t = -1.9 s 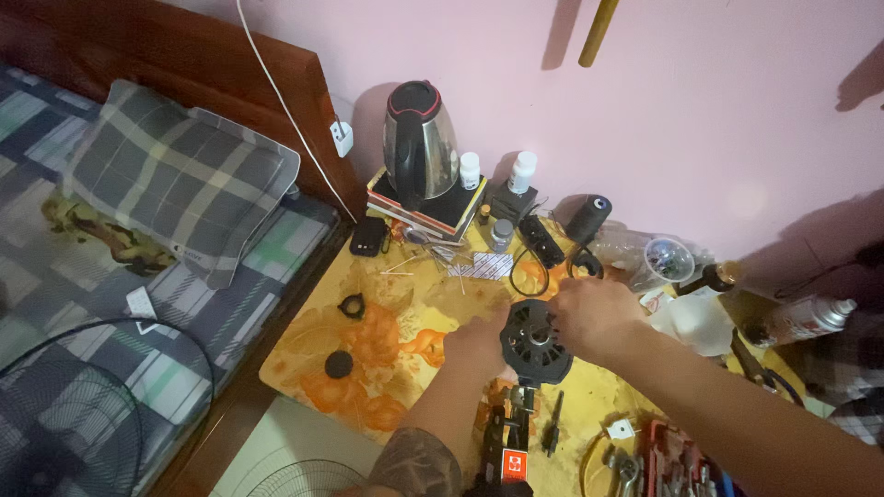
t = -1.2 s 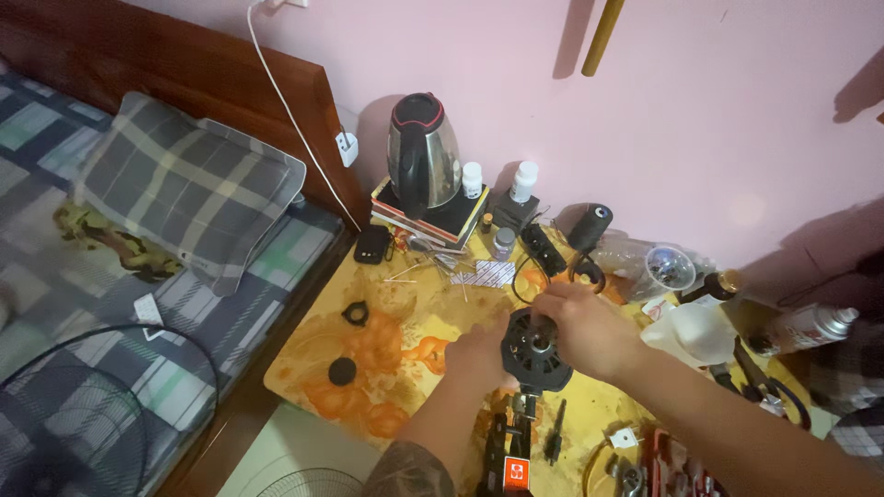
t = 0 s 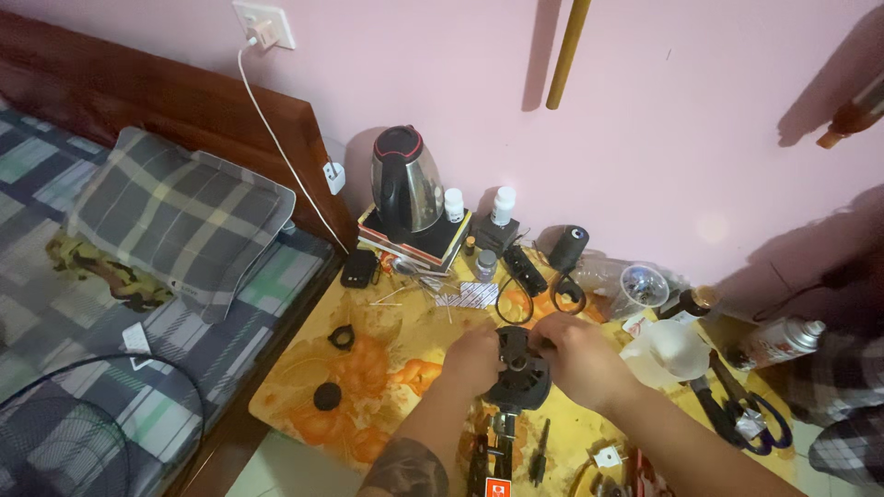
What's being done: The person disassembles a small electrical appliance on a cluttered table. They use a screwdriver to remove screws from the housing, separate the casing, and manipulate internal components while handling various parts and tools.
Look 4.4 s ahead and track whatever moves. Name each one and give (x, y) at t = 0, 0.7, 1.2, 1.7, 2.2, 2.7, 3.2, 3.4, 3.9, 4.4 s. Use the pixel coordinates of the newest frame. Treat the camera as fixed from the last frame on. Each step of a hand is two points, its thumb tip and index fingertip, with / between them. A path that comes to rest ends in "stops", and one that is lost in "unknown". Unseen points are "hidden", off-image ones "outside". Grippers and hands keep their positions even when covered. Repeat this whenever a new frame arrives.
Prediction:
large black-handled screwdriver: (540, 347) (553, 358) (556, 363) (572, 376) (596, 394) (597, 408) (590, 410) (589, 413) (592, 420) (589, 432)
left hand: (500, 368)/(492, 351) (502, 369)/(494, 354) (508, 373)/(494, 363) (495, 362)/(488, 358) (497, 364)/(495, 356) (502, 369)/(500, 346) (489, 376)/(492, 367) (490, 377)/(489, 364) (446, 361)/(441, 351) (429, 381)/(430, 376)
right hand: (546, 353)/(537, 342) (556, 367)/(550, 357) (561, 374)/(557, 365) (578, 389)/(582, 379) (621, 419)/(612, 405) (633, 438)/(628, 433) (627, 438)/(615, 435) (625, 441)/(614, 435) (625, 455)/(603, 433) (599, 461)/(594, 440)

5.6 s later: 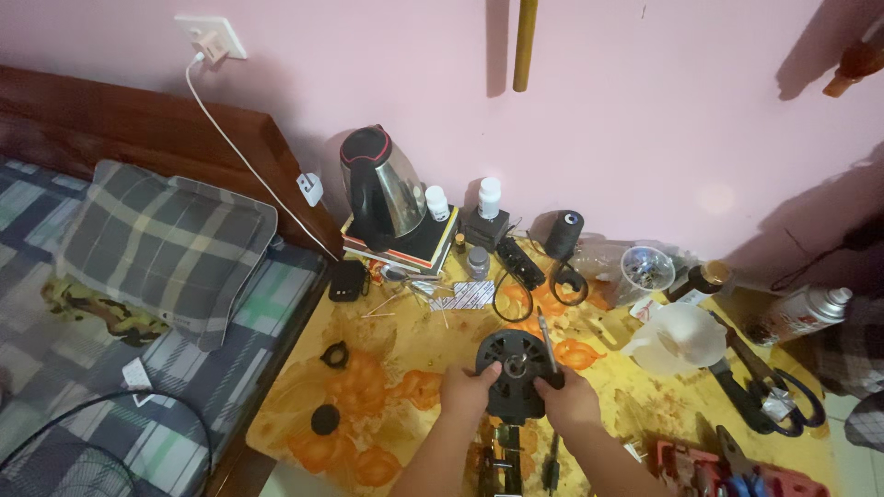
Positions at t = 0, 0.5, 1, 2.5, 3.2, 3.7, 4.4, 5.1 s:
round black vented motor cover plate: (514, 374) (513, 376) (522, 374) (385, 365) (382, 349) stops
black fan motor housing with stem: (510, 421) (510, 421) (510, 421) (510, 421) (510, 421) (510, 421) (521, 370) (526, 367)
large black-handled screwdriver: (552, 362) (560, 371) (576, 358) (561, 354) (495, 391) (490, 407) (604, 447) (580, 431)
left hand: (499, 365)/(477, 374) (492, 369)/(481, 378) (480, 330)/(487, 341) (366, 377)/(356, 376) (428, 329)/(438, 324) (471, 356)/(480, 356) (515, 381)/(492, 369) (522, 362)/(511, 353)
right hand: (536, 380)/(555, 369) (541, 384)/(554, 367) (559, 358)/(556, 353) (562, 353)/(543, 344) (493, 403)/(486, 395) (482, 419)/(478, 411) (587, 419)/(588, 390) (565, 418)/(559, 405)

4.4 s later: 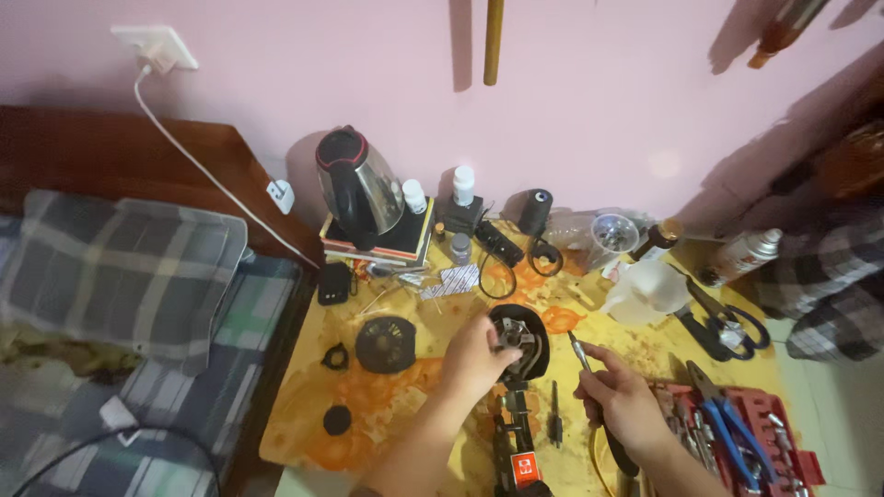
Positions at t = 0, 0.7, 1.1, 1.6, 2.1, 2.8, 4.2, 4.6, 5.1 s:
black fan motor housing with stem: (519, 342) (523, 339) (508, 348) (505, 346) (518, 346) (540, 361) (537, 375) (530, 375) (524, 370)
large black-handled screwdriver: (598, 396) (573, 386) (567, 389) (517, 403) (519, 395) (568, 408) (586, 430) (589, 430) (581, 425)
left hand: (516, 353)/(494, 346) (520, 336)/(508, 329) (473, 315)/(463, 330) (478, 360)/(479, 356) (476, 357)/(482, 351) (486, 378)/(489, 378) (501, 365)/(501, 362) (490, 368)/(498, 366) (477, 365)/(486, 367)
right hand: (582, 375)/(578, 350) (560, 377)/(552, 368) (552, 388)/(551, 384) (511, 417)/(530, 420) (513, 411)/(531, 410) (559, 416)/(573, 428) (572, 440)/(569, 444) (570, 437)/(565, 430) (561, 432)/(559, 432)

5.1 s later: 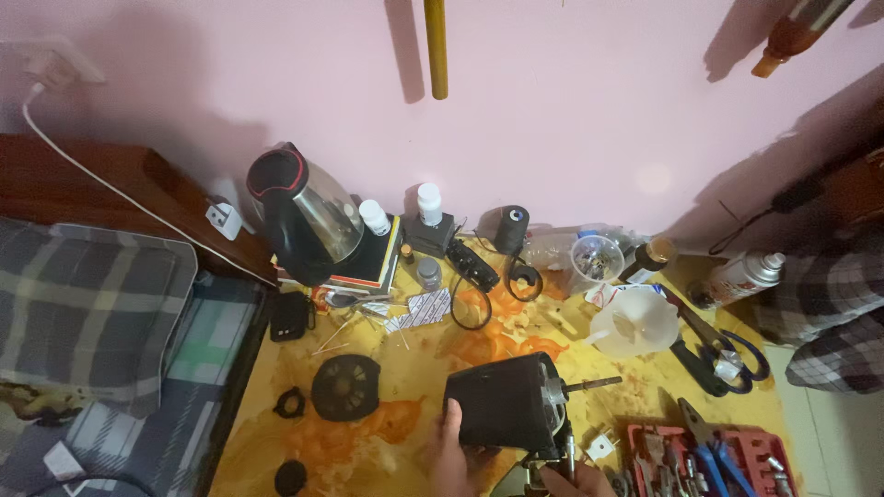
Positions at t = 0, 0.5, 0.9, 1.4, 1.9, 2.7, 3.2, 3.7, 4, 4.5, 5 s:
black fan motor housing with stem: (506, 403) (487, 407) (470, 408) (469, 401) (470, 369) (486, 360) (528, 374) (536, 374) (550, 377) (557, 379) (561, 379)
large black-handled screwdriver: (570, 460) (544, 460) (536, 449) (530, 455) (522, 421) (550, 387) (586, 400) (593, 401) (598, 405) (598, 407) (581, 450)
left hand: (449, 404)/(462, 402) (441, 404)/(442, 408) (441, 417)/(450, 413) (456, 425)/(429, 399) (484, 420)/(410, 379) (510, 420)/(456, 369) (542, 445)/(510, 386) (540, 429)/(501, 333) (548, 428)/(538, 329) (553, 428)/(549, 333) (558, 426)/(552, 331)
right hand: (548, 468)/(546, 466) (524, 477)/(519, 473) (518, 469)/(511, 474) (505, 455)/(495, 451) (500, 419)/(501, 435) (515, 349)/(523, 343) (552, 365)/(556, 345) (561, 366)/(560, 348) (569, 367)/(564, 357) (575, 368)/(573, 371) (577, 430)/(577, 434)

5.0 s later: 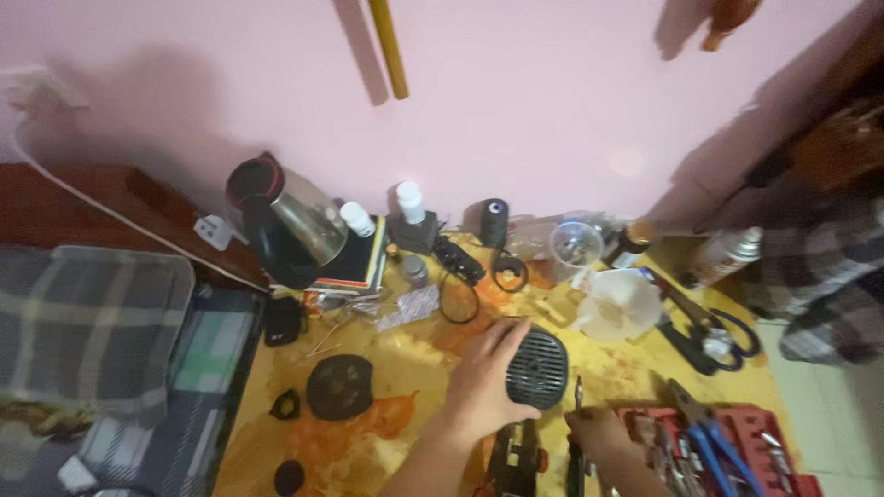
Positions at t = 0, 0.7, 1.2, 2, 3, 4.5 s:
large black-handled screwdriver: (576, 439) hidden hidden (549, 470) stops
right hand: (570, 419)/(570, 424) (551, 437)/(564, 423) (546, 441)/(553, 442) (564, 404)/(564, 389) (555, 409)/(559, 402) (559, 393)/(562, 388)

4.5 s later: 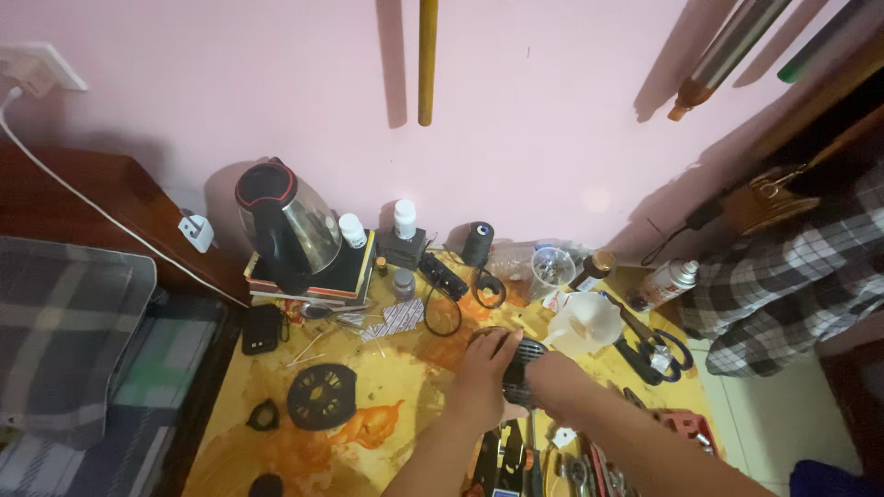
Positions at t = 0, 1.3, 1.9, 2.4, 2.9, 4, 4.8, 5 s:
left hand: (523, 413)/(518, 331) (523, 419)/(516, 336) (530, 407)/(528, 337) (527, 401)/(522, 331) (519, 396)/(521, 336) (524, 418)/(519, 342) stops
right hand: (536, 393)/(537, 388) (544, 394)/(545, 388) (549, 394)/(555, 390) (537, 410)/(535, 404) (538, 410)/(538, 405) (538, 406)/(541, 404) (549, 401)/(553, 398) (538, 413)/(540, 405)

